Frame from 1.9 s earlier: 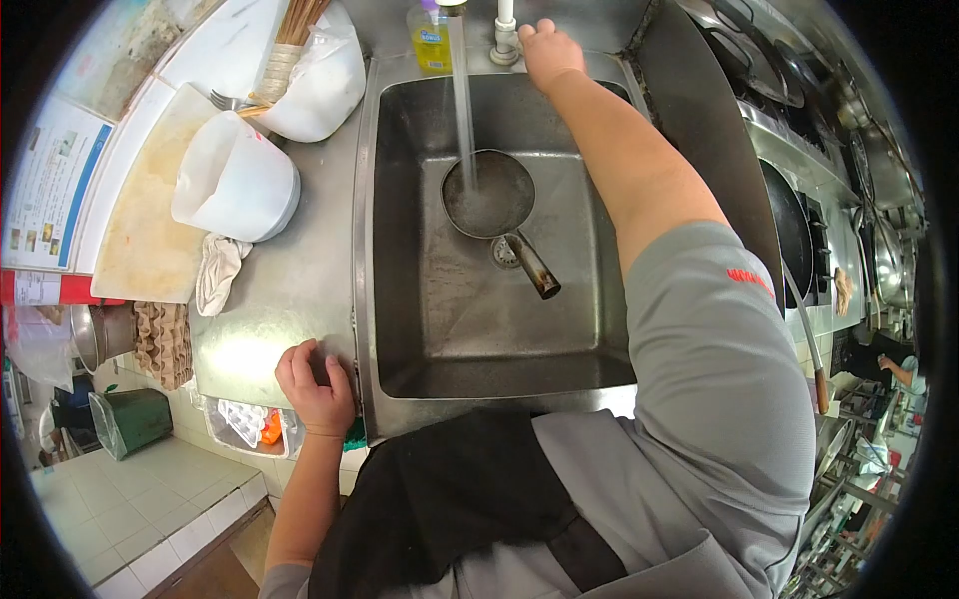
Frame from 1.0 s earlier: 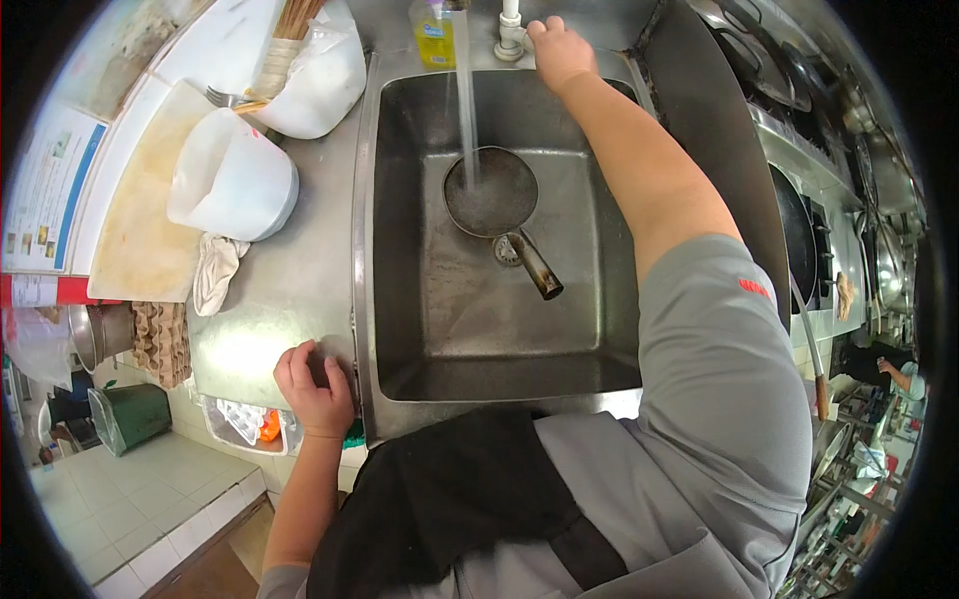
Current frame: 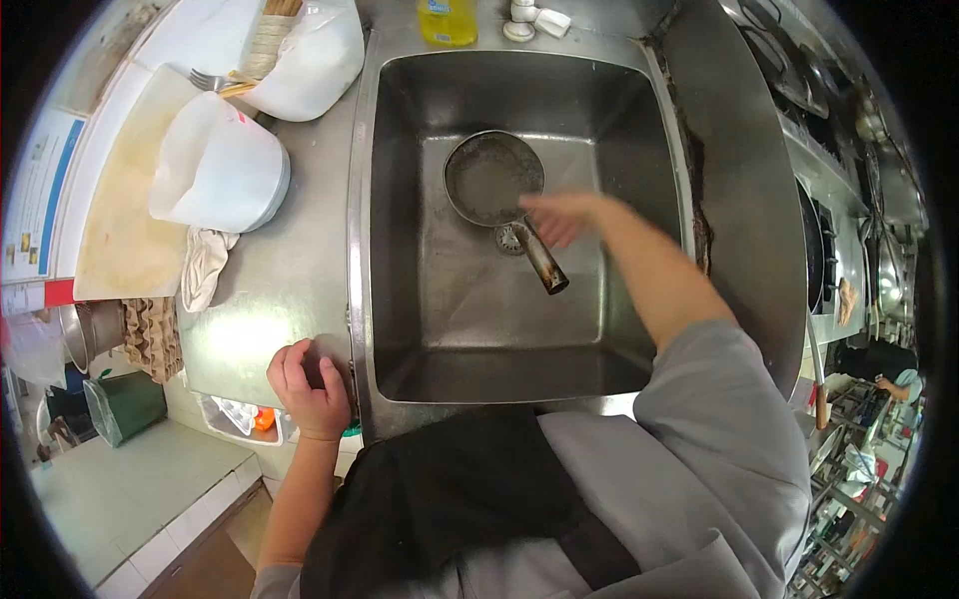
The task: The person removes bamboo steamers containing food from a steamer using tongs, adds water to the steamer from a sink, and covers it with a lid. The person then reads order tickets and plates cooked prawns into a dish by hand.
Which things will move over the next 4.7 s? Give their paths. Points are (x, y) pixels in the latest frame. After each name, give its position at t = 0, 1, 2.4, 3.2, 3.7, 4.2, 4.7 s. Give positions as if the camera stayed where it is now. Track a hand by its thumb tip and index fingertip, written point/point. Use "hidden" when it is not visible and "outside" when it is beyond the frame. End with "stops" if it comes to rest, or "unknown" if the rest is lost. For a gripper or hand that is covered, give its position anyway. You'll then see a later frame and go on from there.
long-handled metal saucepan: (494, 181) (540, 535) (832, 497) (891, 424) hidden hidden hidden
left hand: (323, 362)/(305, 344) (325, 390)/(305, 369) (667, 416)/(668, 405) (816, 388)/(813, 383) (872, 344)/(870, 345) (904, 326)/(903, 328) unknown
right hand: (521, 201)/(536, 224) (537, 548)/(530, 540) (807, 513)/(804, 506) (883, 428)/(880, 422) unknown

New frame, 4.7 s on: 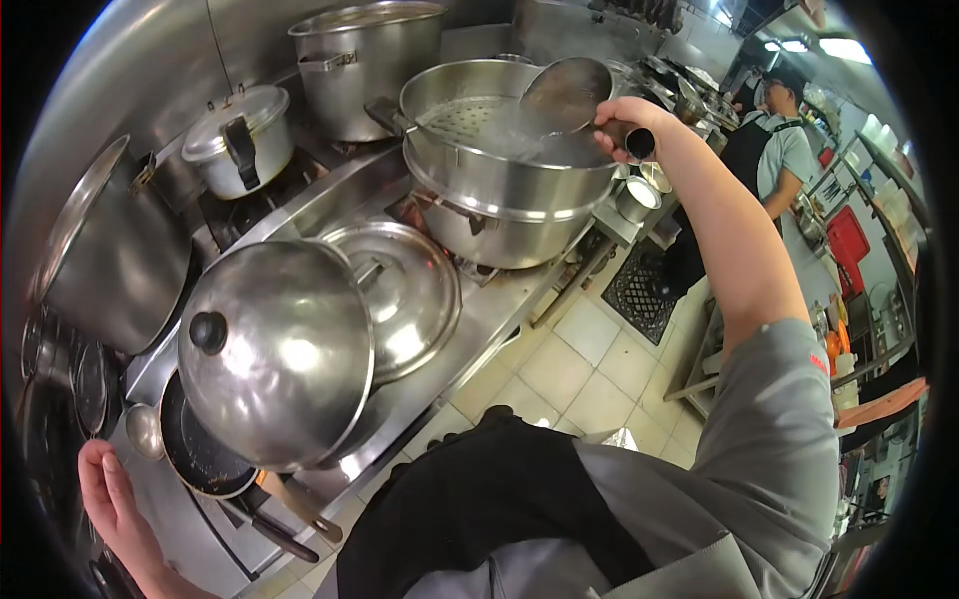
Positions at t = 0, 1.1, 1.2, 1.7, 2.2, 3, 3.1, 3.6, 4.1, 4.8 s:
long-handled metal saucepan: (568, 99) (567, 43) (566, 38) outside (596, 40) (603, 33) (600, 35) (603, 33) outside (172, 554)
perforated steel steamer tier: (502, 138) (522, 137) (520, 138) (526, 97) (518, 139) (524, 140) (520, 140) (517, 143) (509, 143) (509, 143)
left hand: (104, 454)/(113, 453) (403, 100)/(392, 129) (407, 100)/(403, 127) (380, 44)/(379, 66) (390, 99)/(381, 122) (403, 97)/(399, 123) (398, 98)/(394, 122) (392, 100)/(387, 124) (513, 115)/(485, 141) outside
right hand: (597, 121)/(602, 123) (624, 84)/(610, 78) (620, 80)/(606, 77) (627, 31)/(614, 32) (614, 66)/(607, 67) (617, 74)/(607, 72) (614, 74)/(605, 73) (609, 75)/(604, 76) (599, 13)/(575, 16) (258, 389)/(224, 359)

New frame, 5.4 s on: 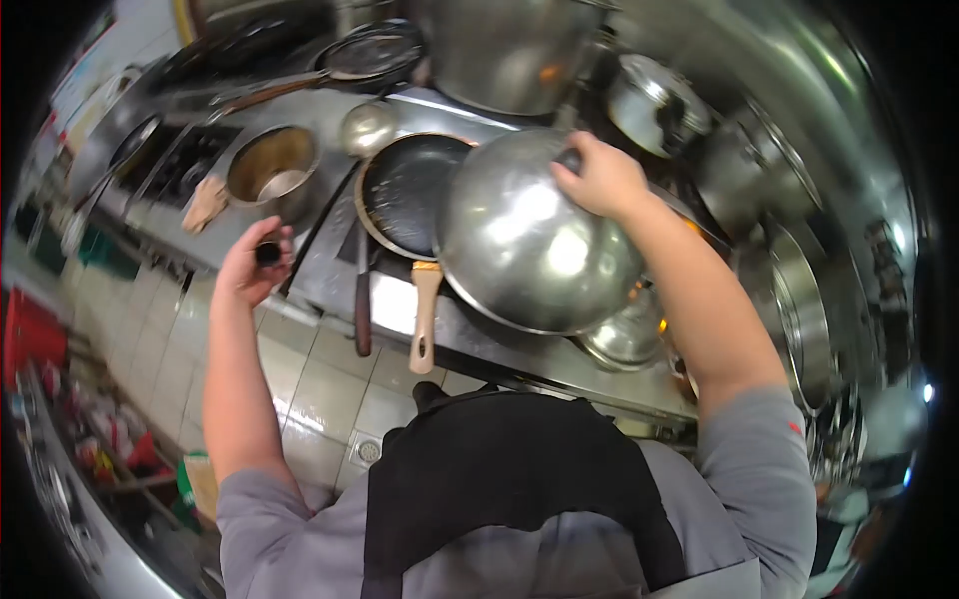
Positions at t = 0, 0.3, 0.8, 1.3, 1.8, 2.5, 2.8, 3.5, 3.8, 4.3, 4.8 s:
long-handled metal saucepan: (274, 175) (284, 156) (290, 181) stops
domed steel lid with black knob: (539, 232) (568, 203) (790, 211) (805, 300) (799, 309) (814, 298) stops
left hand: (272, 217)/(282, 231) (255, 180)/(276, 200) (209, 248)/(242, 257) (302, 422)/(308, 434) (329, 439)/(328, 447) (345, 444)/(348, 458) (344, 429)/(344, 440) (292, 416)/(296, 425) (280, 440)/(276, 445) (205, 430)/(202, 426) (197, 435)/(199, 438)
right hand: (558, 167)/(575, 152) (638, 101)/(650, 93) (871, 155)/(868, 157) (867, 265)/(868, 264) (857, 278)/(860, 274) (877, 313)/(869, 300) (667, 434)/(669, 447) (562, 432)/(568, 438) (496, 407)/(498, 414) (413, 358)/(424, 369) (434, 341)/(443, 348)

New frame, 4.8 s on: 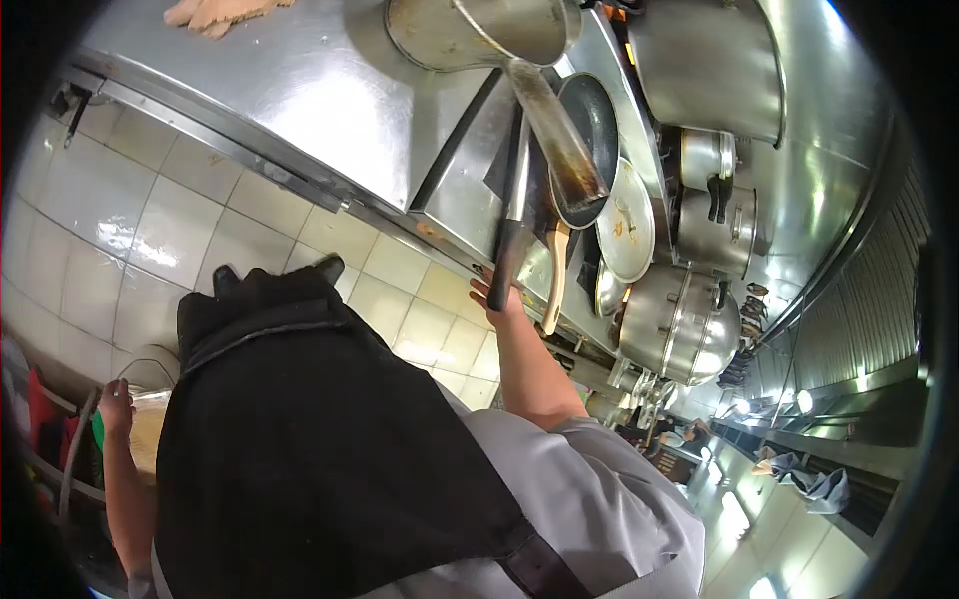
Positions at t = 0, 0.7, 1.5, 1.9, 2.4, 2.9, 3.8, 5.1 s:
left hand: (122, 379)/(122, 380) (130, 395)/(132, 398) (123, 393)/(124, 396) (123, 393)/(124, 396) (124, 394)/(125, 397) stops

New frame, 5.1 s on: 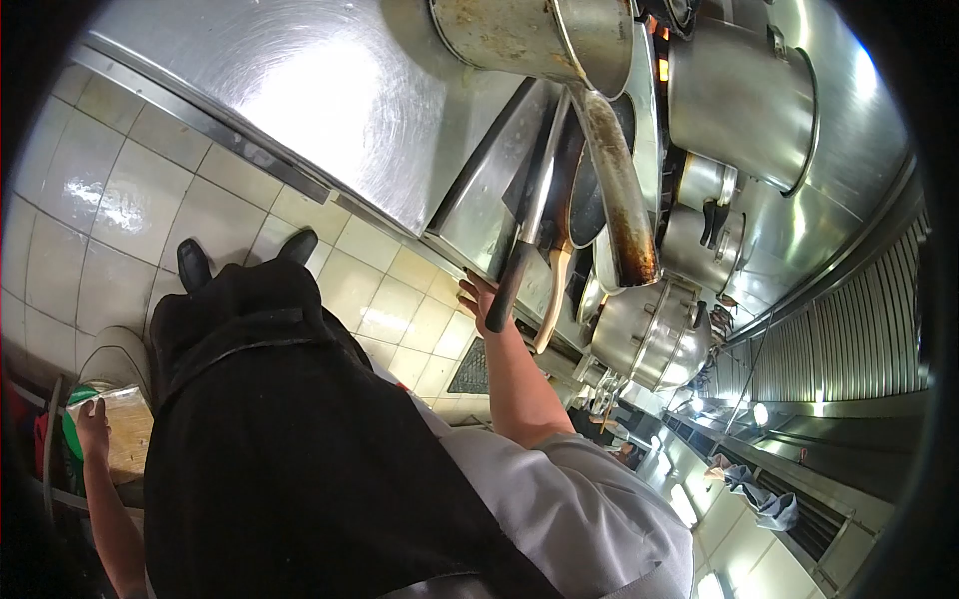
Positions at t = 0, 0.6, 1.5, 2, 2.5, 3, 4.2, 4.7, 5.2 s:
left hand: (98, 399)/(95, 400) (97, 399)/(92, 398) (96, 398)/(92, 398) (96, 398)/(91, 397) (94, 396)/(87, 395) (75, 412)/(78, 420) unknown
right hand: (472, 274)/(473, 269) (470, 276)/(472, 269) (473, 273)/(474, 268) (473, 273)/(473, 268) (471, 289)/(470, 282) (330, 333)/(325, 322) unknown

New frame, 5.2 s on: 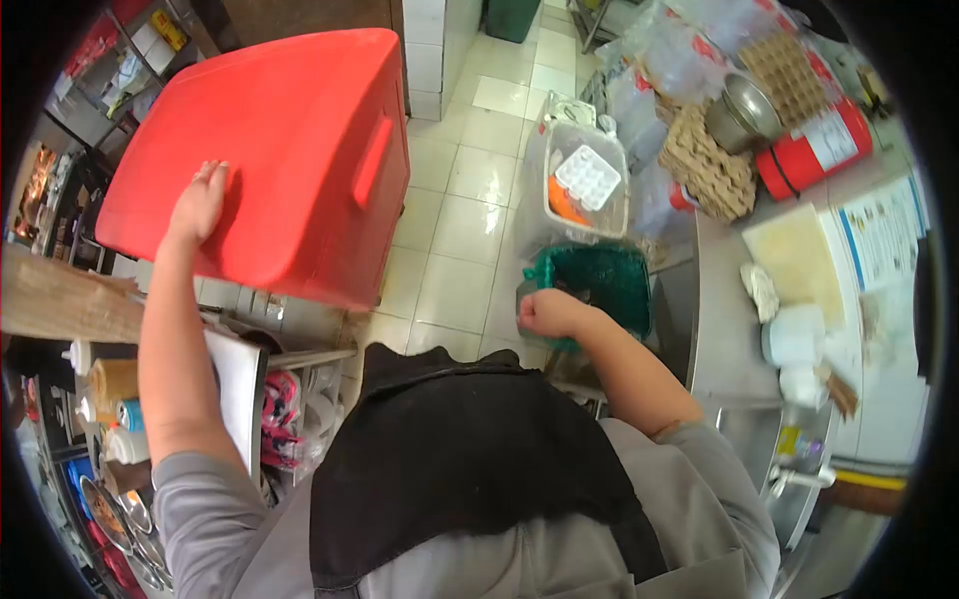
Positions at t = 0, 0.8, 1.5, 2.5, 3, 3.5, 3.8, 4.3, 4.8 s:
left hand: (221, 167)/(214, 162) (247, 72)/(230, 75) (200, 87)/(174, 101) (151, 189)/(146, 206) (98, 199)/(91, 199) unknown
right hand: (522, 321)/(531, 322) (499, 91)/(506, 93) (357, 43)/(361, 41) (183, 98)/(186, 98) (152, 160)/(153, 162) (95, 242)/(98, 244) (80, 297)/(83, 297) (71, 384)/(76, 388) (95, 485)/(97, 493)

